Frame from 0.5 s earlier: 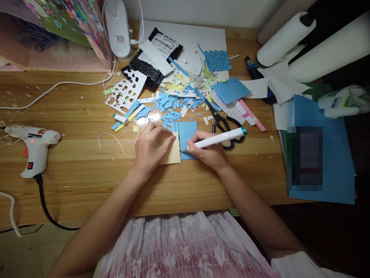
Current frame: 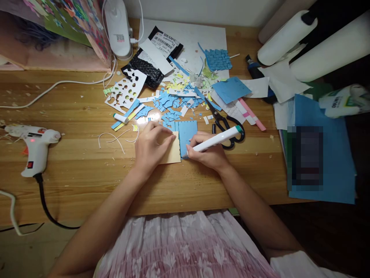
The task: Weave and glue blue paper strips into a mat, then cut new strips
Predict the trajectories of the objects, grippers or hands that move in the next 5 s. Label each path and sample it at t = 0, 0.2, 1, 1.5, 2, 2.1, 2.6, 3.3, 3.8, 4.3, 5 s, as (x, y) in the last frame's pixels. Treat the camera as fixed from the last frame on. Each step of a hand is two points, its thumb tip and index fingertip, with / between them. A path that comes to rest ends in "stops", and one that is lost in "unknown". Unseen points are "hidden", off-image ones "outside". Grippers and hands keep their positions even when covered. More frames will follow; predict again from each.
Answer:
white marker with green end: (213, 142) (212, 143) (222, 124) (216, 130) (214, 128) (214, 127) (213, 127) (215, 127) (217, 126) (216, 125) (241, 125)
yellow scallop-edged paper template: (170, 148) (170, 148) (169, 136) (171, 137) (173, 139) (173, 139) (173, 139) (173, 138) (173, 139) (173, 139) (170, 146)
left hand: (174, 135)/(172, 133) (173, 135)/(172, 134) (173, 120)/(172, 122) (173, 123)/(173, 124) (173, 124)/(173, 125) (173, 124)/(173, 125) (173, 124)/(173, 125) (173, 124)/(174, 125) (173, 124)/(174, 125) (173, 124)/(174, 125) (171, 127)/(170, 129)
right hand: (185, 148)/(193, 154) (184, 151)/(192, 156) (196, 115)/(199, 123) (189, 121)/(190, 123) (187, 120)/(189, 123) (187, 120)/(189, 123) (187, 121)/(189, 124) (187, 121)/(190, 126) (188, 123)/(191, 130) (188, 127)/(194, 135) (205, 119)/(204, 131)

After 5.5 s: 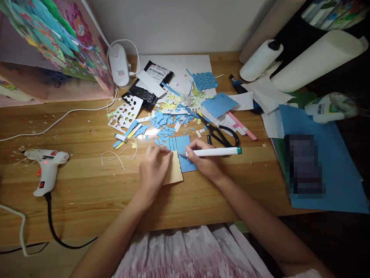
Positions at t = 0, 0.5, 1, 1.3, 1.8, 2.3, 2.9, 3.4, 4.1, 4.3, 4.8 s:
white marker with green end: (213, 152) (210, 154) (210, 153) (210, 154) (208, 156) (208, 155) (218, 149) (207, 147) (206, 144) stops
yellow scallop-edged paper template: (172, 168) (172, 169) (171, 169) (171, 169) (171, 169) (171, 169) (170, 157) (171, 153) stops
left hand: (170, 153)/(169, 154) (170, 154)/(170, 154) (171, 154)/(170, 154) (171, 154)/(170, 154) (171, 154)/(171, 154) (171, 154)/(171, 154) (170, 140)/(168, 140) (172, 139)/(172, 139) stops
right hand: (186, 149)/(189, 155) (183, 151)/(188, 156) (183, 152)/(189, 159) (184, 156)/(191, 162) (184, 161)/(190, 168) (183, 163)/(190, 170) (191, 150)/(196, 160) (184, 138)/(187, 138) (183, 138)/(187, 141) stops

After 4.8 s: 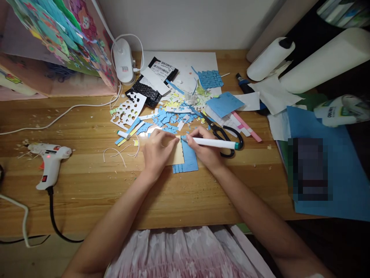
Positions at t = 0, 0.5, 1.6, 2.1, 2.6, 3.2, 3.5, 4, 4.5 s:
white marker with green end: (212, 143) (214, 140) (220, 153) (216, 154) (214, 155) (216, 154) (216, 153) stops
yellow scallop-edged paper template: (174, 152) (174, 151) (174, 166) stops
left hand: (177, 138)/(175, 138) (176, 138)/(175, 138) (176, 150)/(176, 151) stops
right hand: (186, 136)/(191, 141) (188, 138)/(196, 145) (194, 146)/(199, 156) (190, 147)/(193, 152) (188, 148)/(191, 149) (189, 148)/(192, 151) (189, 148)/(194, 153) (190, 148)/(195, 155) (189, 151)/(199, 159)

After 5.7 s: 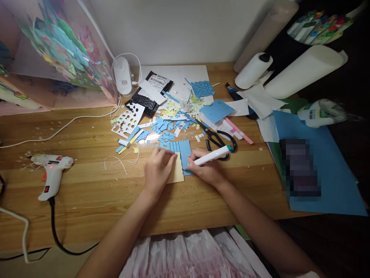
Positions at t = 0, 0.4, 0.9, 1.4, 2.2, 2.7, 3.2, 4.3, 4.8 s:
white marker with green end: (209, 158) (209, 157) (207, 158) (206, 158) (222, 149) (252, 180) hidden (210, 143) (210, 141)
yellow scallop-edged paper template: (174, 168) (174, 168) (175, 169) (174, 169) (175, 157) stops
left hand: (174, 155)/(174, 156) (175, 155)/(175, 157) (175, 155)/(175, 157) (174, 155)/(174, 157) (176, 143)/(175, 145) stops
right hand: (187, 160)/(196, 167) (187, 160)/(196, 167) (186, 163)/(194, 169) (186, 164)/(194, 171) (199, 142)/(199, 149) unknown

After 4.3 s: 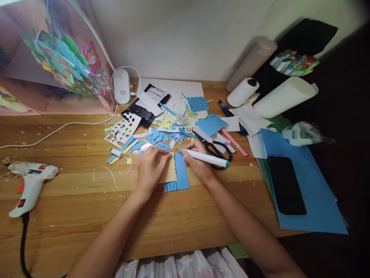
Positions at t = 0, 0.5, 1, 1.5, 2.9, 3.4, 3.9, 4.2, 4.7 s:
white marker with green end: (204, 158) (203, 156) (203, 156) (204, 154) (204, 156) (201, 157) (199, 159) (220, 155) (212, 168)
yellow scallop-edged paper template: (167, 168) (169, 169) (169, 169) (169, 169) (169, 168) (170, 169) (169, 169) (166, 175) (170, 186)
left hand: (169, 154)/(168, 155) (170, 156)/(169, 156) (171, 155)/(169, 156) (170, 155)/(169, 157) (171, 156)/(169, 157) (170, 156)/(169, 156) (171, 156)/(170, 157) (167, 160)/(168, 161) (170, 172)/(171, 171)
right hand: (182, 150)/(187, 150) (182, 149)/(189, 156) (182, 150)/(189, 156) (183, 151)/(191, 160) (182, 158)/(193, 164) (182, 164)/(191, 167) (181, 169)/(190, 172) (196, 153)/(202, 162) (186, 166)/(194, 173)

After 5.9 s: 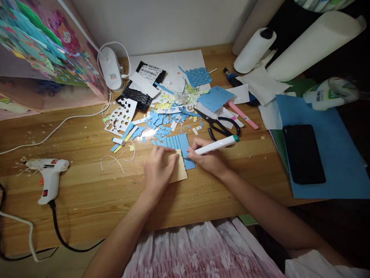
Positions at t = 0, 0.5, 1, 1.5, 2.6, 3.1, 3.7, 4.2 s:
white marker with green end: (213, 147) (210, 147) (209, 149) (214, 145) (210, 134) stops
yellow scallop-edged paper template: (176, 167) (176, 167) (176, 167) (177, 167) (176, 151) stops
left hand: (176, 155)/(175, 153) (176, 154)/(175, 152) (177, 155)/(175, 153) (176, 155)/(175, 153) (175, 140)/(174, 138) stops
right hand: (187, 150)/(198, 155) (187, 156)/(198, 159) (187, 158)/(198, 161) (188, 155)/(199, 160) (185, 130)/(191, 135) (186, 130)/(192, 136) stops

